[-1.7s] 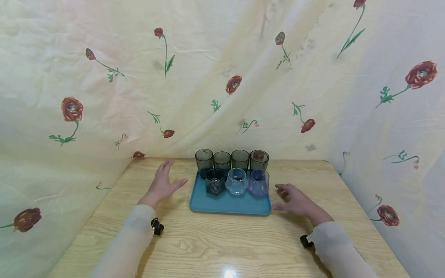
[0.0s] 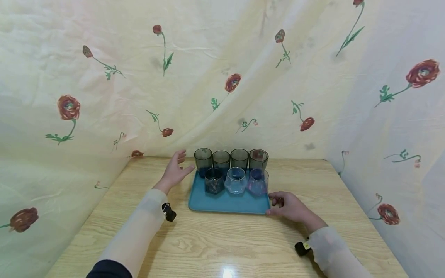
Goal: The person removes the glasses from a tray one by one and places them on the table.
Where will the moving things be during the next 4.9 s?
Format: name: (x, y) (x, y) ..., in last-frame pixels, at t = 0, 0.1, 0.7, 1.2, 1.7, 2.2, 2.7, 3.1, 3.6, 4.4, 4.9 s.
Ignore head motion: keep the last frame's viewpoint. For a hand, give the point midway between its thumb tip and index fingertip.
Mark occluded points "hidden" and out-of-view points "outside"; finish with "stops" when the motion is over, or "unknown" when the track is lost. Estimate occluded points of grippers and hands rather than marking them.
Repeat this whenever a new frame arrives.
tall smoky gray glass: (204, 161) (204, 161) (204, 161) (204, 160) (204, 160) (203, 160) (200, 159) (194, 158) (176, 156) (150, 161) (141, 163)
left hand: (197, 157) (198, 156) (204, 156) (209, 155) (210, 157) (209, 157) (205, 155) (198, 153) (180, 151) (154, 156) (144, 158)

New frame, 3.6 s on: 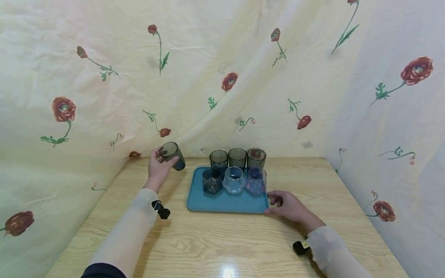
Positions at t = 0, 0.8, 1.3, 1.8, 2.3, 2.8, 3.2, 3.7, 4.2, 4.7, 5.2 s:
tall smoky gray glass: (173, 156) (148, 162) (138, 164) (136, 163) stops
left hand: (177, 152) (151, 156) (142, 158) (137, 159) (134, 159) (134, 160) (133, 161) (132, 159) (157, 149) (186, 147) (205, 149)

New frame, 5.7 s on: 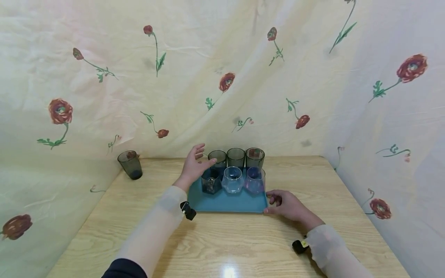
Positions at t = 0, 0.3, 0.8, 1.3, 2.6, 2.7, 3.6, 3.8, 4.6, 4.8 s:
tall smoky gray glass: (218, 161) (218, 161) (218, 161) (217, 161) (215, 159) (213, 159) (202, 154) (198, 153) (181, 157) (177, 161)
left hand: (217, 151) (222, 153) (224, 154) (224, 156) (221, 155) (219, 153) (205, 148) (201, 148) (184, 151) (181, 153)

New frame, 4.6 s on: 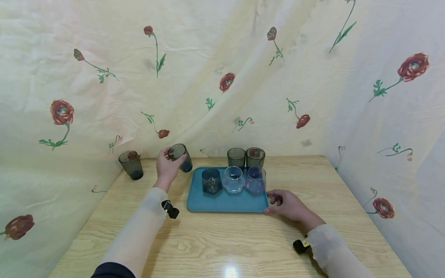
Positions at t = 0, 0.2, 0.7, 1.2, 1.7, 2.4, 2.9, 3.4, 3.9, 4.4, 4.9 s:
tall smoky gray glass: (181, 158) (177, 161) (171, 165) (169, 166) (162, 166) (155, 165) (150, 164) stops
left hand: (185, 151) (181, 153) (175, 156) (174, 159) (166, 160) (158, 160) (153, 160) (152, 159) (151, 162) (150, 161) (158, 154)

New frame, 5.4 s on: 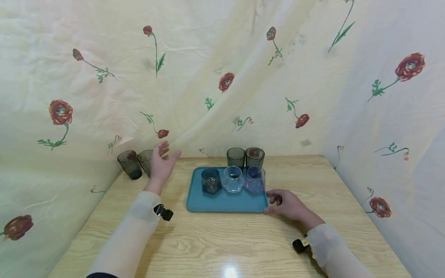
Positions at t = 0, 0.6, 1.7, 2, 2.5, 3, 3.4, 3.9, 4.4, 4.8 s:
tall smoky gray glass: (236, 158) (236, 158) (236, 158) (236, 158) (236, 158) (236, 158) (233, 155) (215, 149) (193, 153) (187, 156)
left hand: (180, 145) (211, 142) (241, 152) (243, 152) (243, 154) (242, 153) (239, 149) (219, 143) (197, 147) (191, 151)

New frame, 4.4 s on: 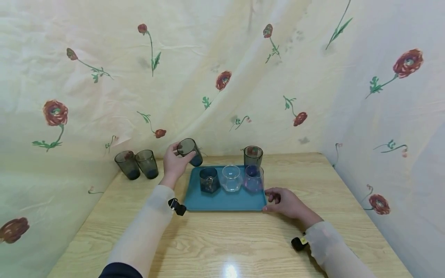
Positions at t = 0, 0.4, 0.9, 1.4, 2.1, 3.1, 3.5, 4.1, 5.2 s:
tall smoky gray glass: (191, 152) (185, 156) (181, 162) (177, 164) (174, 166) (168, 165) (168, 164) (165, 164) (162, 164)
left hand: (195, 147) (188, 151) (186, 158) (183, 159) (178, 161) (171, 163) (172, 163) (168, 164) (162, 163)

